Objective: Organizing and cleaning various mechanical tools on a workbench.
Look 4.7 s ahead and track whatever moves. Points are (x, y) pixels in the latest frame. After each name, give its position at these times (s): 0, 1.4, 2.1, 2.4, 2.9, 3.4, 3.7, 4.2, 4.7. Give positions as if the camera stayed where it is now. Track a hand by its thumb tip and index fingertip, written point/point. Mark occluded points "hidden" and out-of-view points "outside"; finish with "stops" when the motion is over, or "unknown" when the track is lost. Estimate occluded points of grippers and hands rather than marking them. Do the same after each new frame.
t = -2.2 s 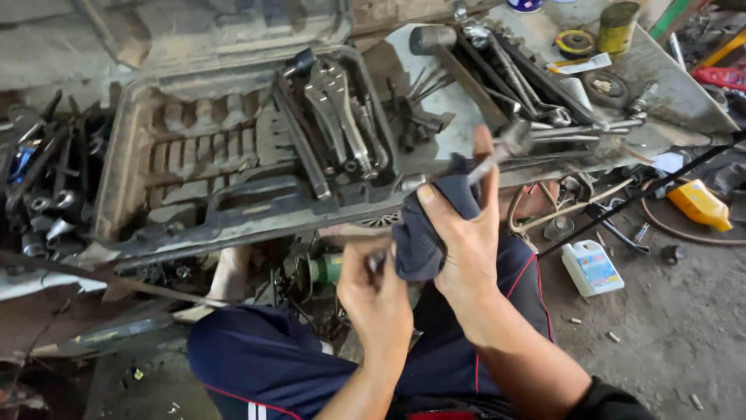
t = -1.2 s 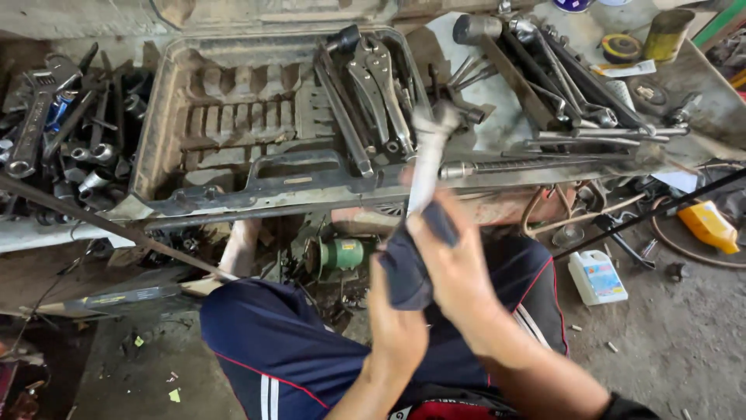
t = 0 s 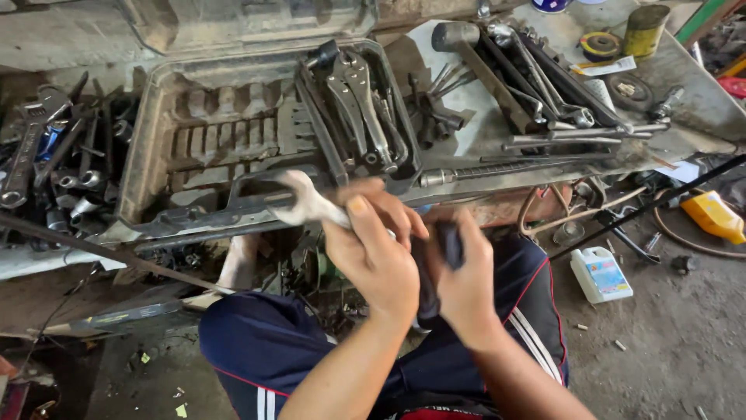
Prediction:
dark blue cleaning rag: (437, 266) (405, 309) (407, 305) (408, 306) (452, 285) (483, 220) (438, 233) (398, 268) (415, 330)
large flat open-end wrench: (347, 219) (331, 96) (328, 103) stops
slim silver wrench: hidden hidden hidden (551, 52) (442, 177) (406, 248) (428, 229) (401, 178) (365, 205)
left hand: (352, 199)/(366, 186) (344, 55)/(341, 57) (535, 98)/(535, 102) (557, 61)/(541, 75) (432, 209)/(436, 199) (374, 289)/(375, 285) (399, 279)/(417, 279) (394, 284)/(384, 257) (386, 214)/(413, 212)
right hand: (429, 236)/(426, 226) (402, 296)/(403, 286) (405, 289)/(409, 278) (406, 290)/(406, 283) (456, 250)/(434, 250) (503, 155)/(479, 169) (473, 160)/(452, 155) (401, 225)/(401, 218) (378, 285)/(381, 257)

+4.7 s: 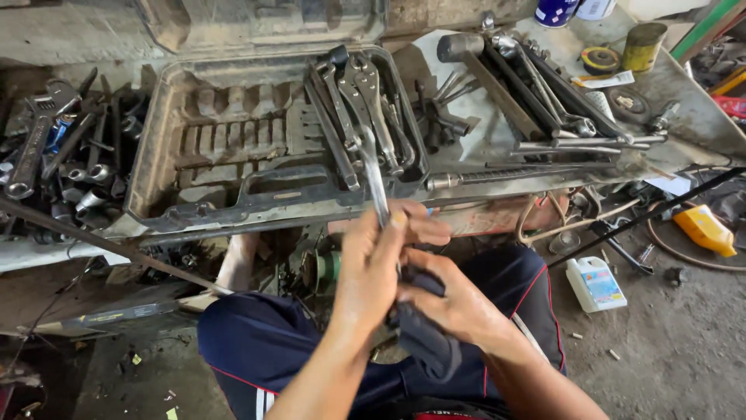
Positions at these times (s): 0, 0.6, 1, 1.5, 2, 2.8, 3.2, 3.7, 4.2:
dark blue cleaning rag: (425, 329) (461, 307) (464, 302) (465, 303) (465, 309) (458, 304) (484, 218) (468, 200) (484, 194)
slim silver wrench: (380, 204) (385, 85) (387, 112) (393, 112) (401, 112) stops
chrome offset ring wrench: (547, 90) (547, 90) (547, 90) (547, 90) (543, 98) (479, 84) (484, 177) (442, 267) (456, 261)
left hand: (403, 213)/(428, 212) (383, 97)/(398, 70) (377, 98)/(374, 106) (466, 59)/(460, 69) (579, 133)/(571, 125) (507, 68)/(506, 57) (436, 238)/(427, 215) (418, 360)/(415, 356) (436, 352)/(424, 355)
right hand: (389, 284)/(391, 257) (457, 267)/(437, 254) (462, 263)/(444, 253) (463, 264)/(444, 254) (462, 272)/(444, 264) (458, 264)/(439, 258) (513, 172)/(479, 160) (459, 153)/(510, 77) (523, 140)/(502, 121)

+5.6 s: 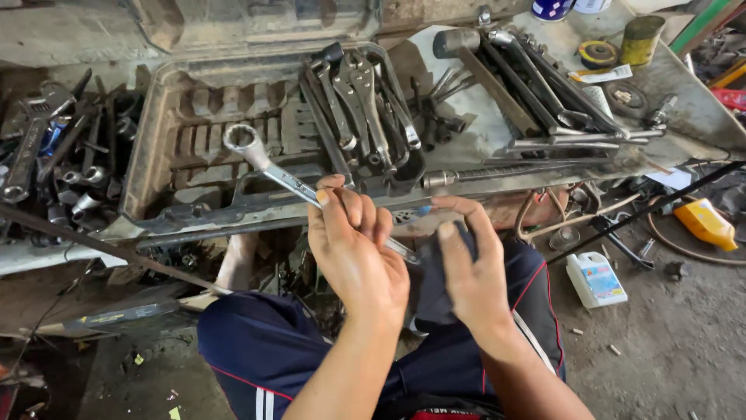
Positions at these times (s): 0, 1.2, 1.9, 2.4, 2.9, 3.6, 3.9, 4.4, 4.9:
dark blue cleaning rag: (438, 278) (427, 307) (405, 315) (406, 316) (409, 315) (471, 255) (536, 214) (518, 254) (524, 233)
chrome offset ring wrench: (322, 202) (342, 114) (343, 106) stops
chrome offset ring wrench: (537, 81) (537, 81) (537, 81) (534, 83) (492, 92) (482, 229) (491, 250) (445, 270) (467, 257)
left hand: (320, 189)/(337, 183) (337, 82)/(346, 70) (528, 100)/(532, 96) (576, 114)/(556, 112) (511, 70)/(501, 65) (450, 280)/(452, 235) (436, 321)/(442, 283) (374, 310)/(384, 277) (411, 310)/(429, 298)
right hand: (438, 231)/(434, 204) (421, 291)/(435, 234) (402, 296)/(401, 287) (404, 296)/(405, 285) (407, 298)/(409, 291) (486, 222)/(494, 182) (571, 166)/(571, 130) (524, 205)/(533, 179) (571, 190)/(524, 153)

